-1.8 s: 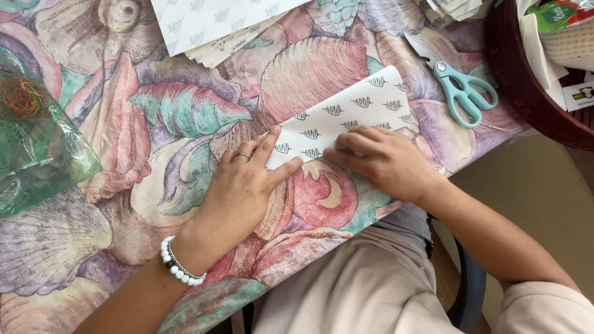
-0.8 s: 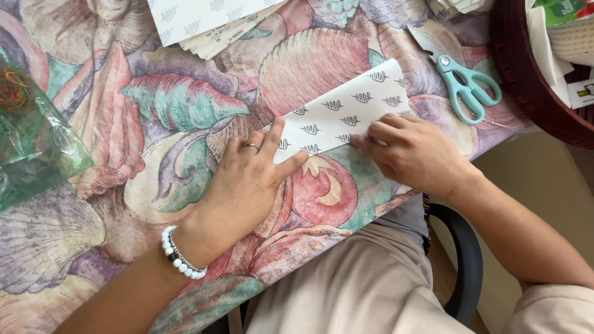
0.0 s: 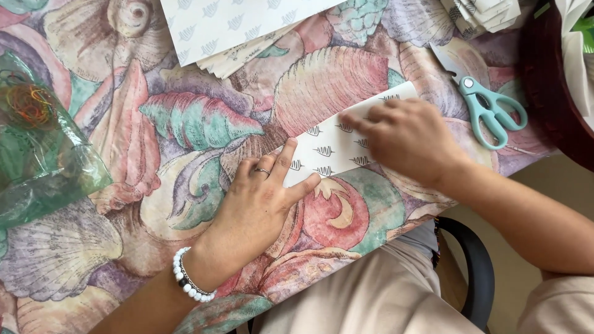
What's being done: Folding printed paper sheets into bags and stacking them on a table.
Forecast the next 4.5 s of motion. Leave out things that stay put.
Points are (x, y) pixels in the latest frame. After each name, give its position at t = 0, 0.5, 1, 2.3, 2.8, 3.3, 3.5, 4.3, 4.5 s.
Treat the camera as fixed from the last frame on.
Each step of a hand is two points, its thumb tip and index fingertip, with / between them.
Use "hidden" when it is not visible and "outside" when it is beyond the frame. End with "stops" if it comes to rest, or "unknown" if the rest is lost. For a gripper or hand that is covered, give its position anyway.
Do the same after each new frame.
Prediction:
folded white paper bag with leaf print: (336, 141) (347, 140) (347, 138) (343, 131) (345, 139) (341, 141) (339, 144) stops
left hand: (276, 195)/(318, 176) (277, 200)/(323, 174) (280, 196)/(322, 177) (287, 194)/(311, 174) (275, 194)/(324, 175) (255, 200)/(296, 175) (236, 208)/(289, 182) (291, 233)/(297, 181) (287, 214)/(284, 169)
right hand: (369, 132)/(338, 117) (403, 105)/(421, 88) (381, 169)/(379, 160) (316, 162)/(304, 130) (408, 93)/(417, 83) (374, 169)/(378, 166) (372, 169)/(371, 167) (372, 118)/(367, 103) (374, 109)/(376, 93)

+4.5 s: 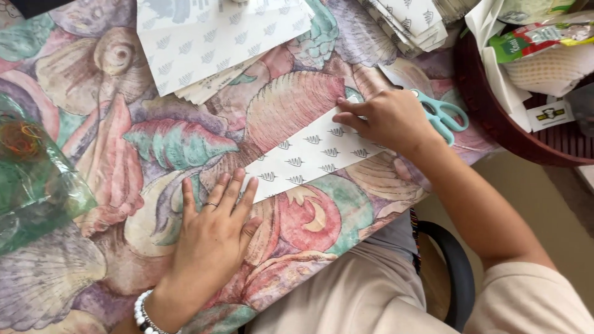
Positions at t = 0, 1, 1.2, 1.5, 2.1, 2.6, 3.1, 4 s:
folded white paper bag with leaf print: (303, 152) (312, 97) (306, 103) (345, 34) outside stops
white printed paper sheet with logo: (219, 35) (219, 35) (219, 35) (219, 35) (219, 35) (208, 20) (206, 14) (206, 6)
left hand: (262, 218)/(257, 177) (293, 122)/(293, 118) (293, 126)/(293, 123) (297, 137)/(291, 128) (312, 137)/(306, 127) (129, 31)/(127, 41) (182, 65)/(178, 67) (187, 75)/(181, 69)
right hand: (334, 120)/(337, 106) (364, 120)/(365, 104) (338, 111)/(334, 102) (361, 16)/(362, 21) (239, 49)/(226, 11) (216, 45)/(205, 29) (201, 66)/(190, 53) (209, 28)/(206, 25)

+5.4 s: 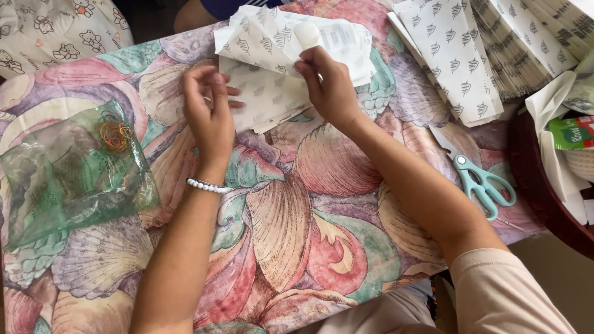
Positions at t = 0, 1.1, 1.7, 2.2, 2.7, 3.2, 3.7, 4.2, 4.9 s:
white printed paper sheet with logo: (274, 48) (201, 61) (224, 150) (254, 124) (252, 121) (250, 124) (263, 114) stops
small white round jar: (306, 36) (314, 58) stops
left hand: (218, 77)/(217, 71) (109, 44)/(122, 24) (160, 142)/(161, 120) (201, 147)/(199, 132) (188, 153)/(189, 146) (177, 150)/(178, 142) (199, 144)/(197, 142) (193, 145)/(193, 152) (202, 146)/(200, 131)
right hand: (300, 64)/(304, 67) (302, 79)/(302, 29) (312, 166)/(297, 118) (352, 123)/(361, 84) (335, 142)/(362, 81) (330, 149)/(357, 81) (337, 138)/(363, 79) (340, 129)/(363, 75) (297, 115)/(299, 89)

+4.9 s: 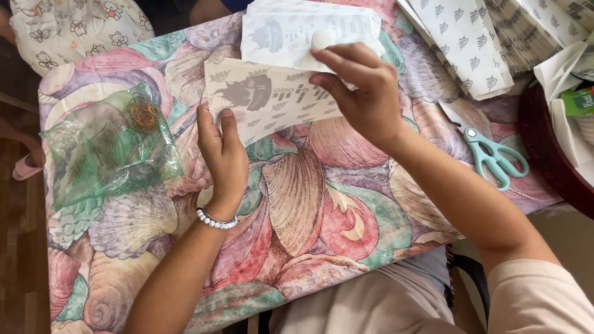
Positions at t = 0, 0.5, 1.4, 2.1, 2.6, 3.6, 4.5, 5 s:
white printed paper sheet with logo: (278, 95) (281, 94) (328, 183) stops
left hand: (225, 111)/(224, 100) (227, 112)/(231, 115) (273, 144)/(274, 131) (274, 143)/(278, 144) stops
right hand: (311, 78)/(313, 52) (308, 65)/(307, 53) (323, 133)/(323, 132) (329, 137)/(328, 141) (326, 141)/(325, 142) (324, 144)/(312, 144) (320, 138)/(319, 145) (318, 143)/(310, 146)

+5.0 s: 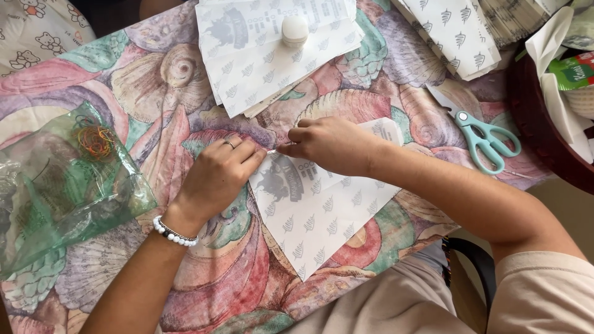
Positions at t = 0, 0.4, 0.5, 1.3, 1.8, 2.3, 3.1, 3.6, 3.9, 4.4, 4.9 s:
white printed paper sheet with logo: (320, 195) (320, 195) (320, 195) (322, 196) (323, 192) (326, 191) stops
left hand: (255, 155)/(261, 156) (257, 156)/(259, 158) (257, 157)/(259, 159) (261, 175)/(276, 151) (268, 173)/(278, 150) (269, 170)/(281, 146) (269, 177)/(289, 150) (271, 174)/(287, 149) (276, 173)/(300, 147) (293, 166)/(314, 136) (299, 168)/(313, 143)
right hand: (302, 148)/(294, 152) (300, 152)/(289, 154) (299, 153)/(287, 154) (299, 148)/(288, 154) (328, 134)/(316, 145) (356, 126)/(337, 138) (350, 142)/(321, 145) (352, 143)/(324, 144) (352, 142)/(335, 144) (379, 129)/(374, 134) (375, 141)/(365, 140)

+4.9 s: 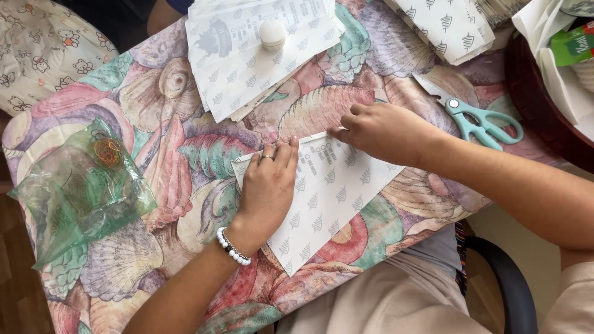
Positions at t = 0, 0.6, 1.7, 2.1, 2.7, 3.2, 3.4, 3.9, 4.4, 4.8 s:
white printed paper sheet with logo: (314, 186) (313, 185) (311, 184) (309, 191) (310, 188) (310, 187) (312, 185) (314, 182) (310, 78) (312, 111)
left hand: (283, 168)/(295, 143) (288, 171)/(303, 144) (284, 168)/(304, 137) (291, 166)/(307, 141) (258, 177)/(277, 149) (263, 173)/(282, 149) (265, 166)/(280, 147) (313, 159)/(307, 138) (275, 115)/(272, 115) (290, 156)/(291, 137)
right hand: (357, 136)/(347, 136) (369, 129)/(372, 134) (392, 128)/(368, 123) (344, 147)/(328, 146) (342, 150)/(313, 138) (361, 138)/(343, 136) (399, 125)/(369, 123) (428, 146)/(410, 118) (347, 122)/(353, 92) (342, 124)/(357, 118)

